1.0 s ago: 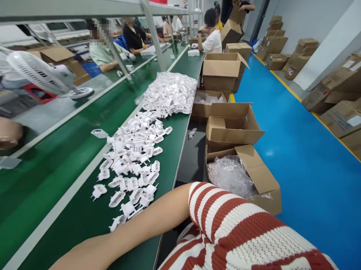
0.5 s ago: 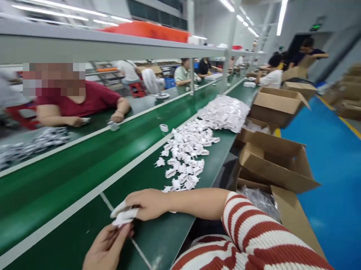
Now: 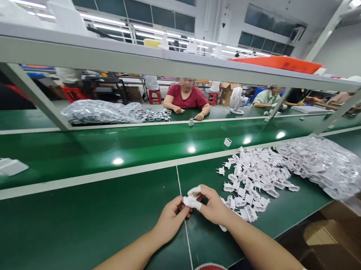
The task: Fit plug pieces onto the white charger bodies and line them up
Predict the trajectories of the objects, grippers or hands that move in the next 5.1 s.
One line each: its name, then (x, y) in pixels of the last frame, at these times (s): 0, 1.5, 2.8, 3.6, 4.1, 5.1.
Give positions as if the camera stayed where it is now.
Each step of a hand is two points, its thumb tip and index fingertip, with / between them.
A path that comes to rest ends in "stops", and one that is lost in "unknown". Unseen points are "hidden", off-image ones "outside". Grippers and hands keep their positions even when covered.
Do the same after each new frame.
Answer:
white charger body: (227, 143) (203, 146) (187, 197) (189, 195) (193, 191) (185, 189)
white two-pin plug piece: (188, 201) (216, 170) (178, 205) (178, 203) (180, 201) (170, 194)
left hand: (191, 205)/(190, 209) (211, 150)/(209, 145) (187, 206)/(183, 202) (186, 205)/(183, 202) (187, 204)/(184, 201) (179, 209)/(177, 192)
right hand: (188, 203)/(188, 197) (220, 168)/(218, 166) (185, 200)/(176, 196) (189, 197)/(181, 199) (187, 196)/(180, 196) (183, 216)/(183, 181)

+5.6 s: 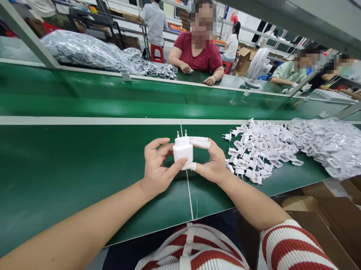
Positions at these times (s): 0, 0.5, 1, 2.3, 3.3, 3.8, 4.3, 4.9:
white charger body: (183, 154) (179, 163) (180, 163) (174, 162) (147, 124) (133, 105) stops
white two-pin plug piece: (182, 141) (198, 149) (195, 150) (200, 150) hidden hidden (161, 134) (161, 134)
left hand: (187, 157)/(175, 141) (186, 166)/(179, 155) (186, 166)/(177, 156) (181, 172)/(186, 152) unknown
right hand: (182, 165)/(190, 141) (184, 171)/(195, 149) (183, 172)/(194, 150) (185, 167)/(183, 166) (187, 160)/(173, 163) (184, 162)/(174, 159) (185, 152)/(181, 151) (236, 157)/(245, 140)

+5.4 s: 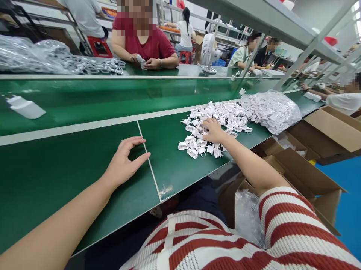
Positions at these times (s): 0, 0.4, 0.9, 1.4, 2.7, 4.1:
handful of white plug pieces: (192, 146) (192, 146) (196, 147) (163, 159) (100, 145) (108, 151)
handful of white plug pieces: (210, 144) (205, 144) (204, 148) (180, 158) (170, 154) (164, 130)
left hand: (148, 152)/(145, 142) (189, 173)/(180, 131) (193, 162)/(198, 133) (166, 165)/(164, 149) (110, 140)/(121, 130) (114, 149)/(122, 131)
right hand: (204, 137)/(200, 127) (204, 142)/(196, 125) (202, 162)/(200, 141) (181, 166)/(179, 156) (162, 158)/(154, 155) (163, 119)/(156, 125)

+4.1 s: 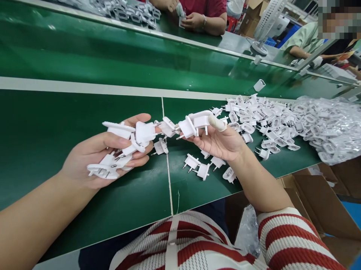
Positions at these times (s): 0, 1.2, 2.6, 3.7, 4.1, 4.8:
white charger body: (259, 86) (259, 86) (259, 86) (259, 86) (215, 75) hidden
white two-pin plug piece: hidden hidden (231, 120) (229, 112) (229, 114) (200, 135)
handful of white plug pieces: (124, 149) (146, 137) (152, 143) stops
handful of white plug pieces: (195, 124) (205, 160) stops
left hand: (132, 143)/(148, 118) (155, 142)/(155, 126) (158, 143)/(156, 132) (197, 84)/(190, 76) (211, 87)/(203, 80) (105, 153)/(98, 140)
right hand: (209, 117)/(191, 120) (230, 116)/(235, 97) (240, 115)/(225, 109) (232, 103)/(229, 104) (224, 113)/(228, 99) (205, 143)/(198, 124)

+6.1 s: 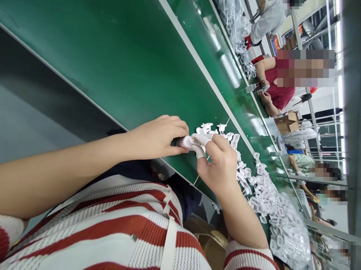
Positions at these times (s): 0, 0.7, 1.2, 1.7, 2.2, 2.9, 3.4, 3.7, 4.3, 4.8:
white charger body: (181, 142) (181, 141) (189, 152) (326, 180) (254, 103) (295, 119) stops
white two-pin plug piece: (188, 142) (188, 142) (204, 159) (323, 163) (262, 101) (312, 120) stops
white two-pin plug piece: hidden hidden hidden hidden hidden (236, 153) (239, 153) (240, 155) (244, 160) (245, 165)
left hand: (191, 149)/(183, 146) (190, 148)/(182, 146) (193, 152)/(187, 146) (246, 161)/(234, 157) (228, 96)/(228, 87) (224, 121)/(223, 110) (232, 141)/(234, 133) (233, 157)/(241, 147) (236, 169)/(240, 151) (245, 158)/(245, 159)
right hand: (202, 146)/(193, 138) (208, 148)/(199, 153) (198, 147)/(203, 128) (228, 167)/(256, 143) (235, 167)/(231, 158) (239, 168)/(231, 159) (238, 162)/(241, 152) (240, 162)/(246, 154) (251, 168)/(252, 159) (250, 172)/(254, 165)

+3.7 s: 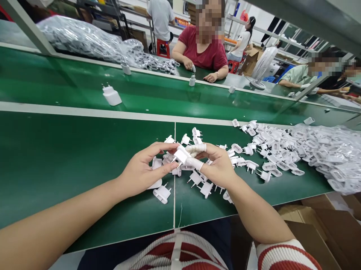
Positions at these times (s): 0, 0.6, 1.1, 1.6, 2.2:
white two-pin plug piece: (182, 155) (179, 163) (177, 171) (175, 177) (180, 165)
left hand: (177, 164)/(179, 147) (180, 180)/(171, 157) (174, 163)/(179, 162) (175, 167)/(176, 174) (178, 167)/(187, 154)
right hand: (187, 163)/(185, 150) (186, 168)/(189, 151) (182, 178)/(186, 162) (179, 182)/(188, 172) (187, 162)/(191, 158)

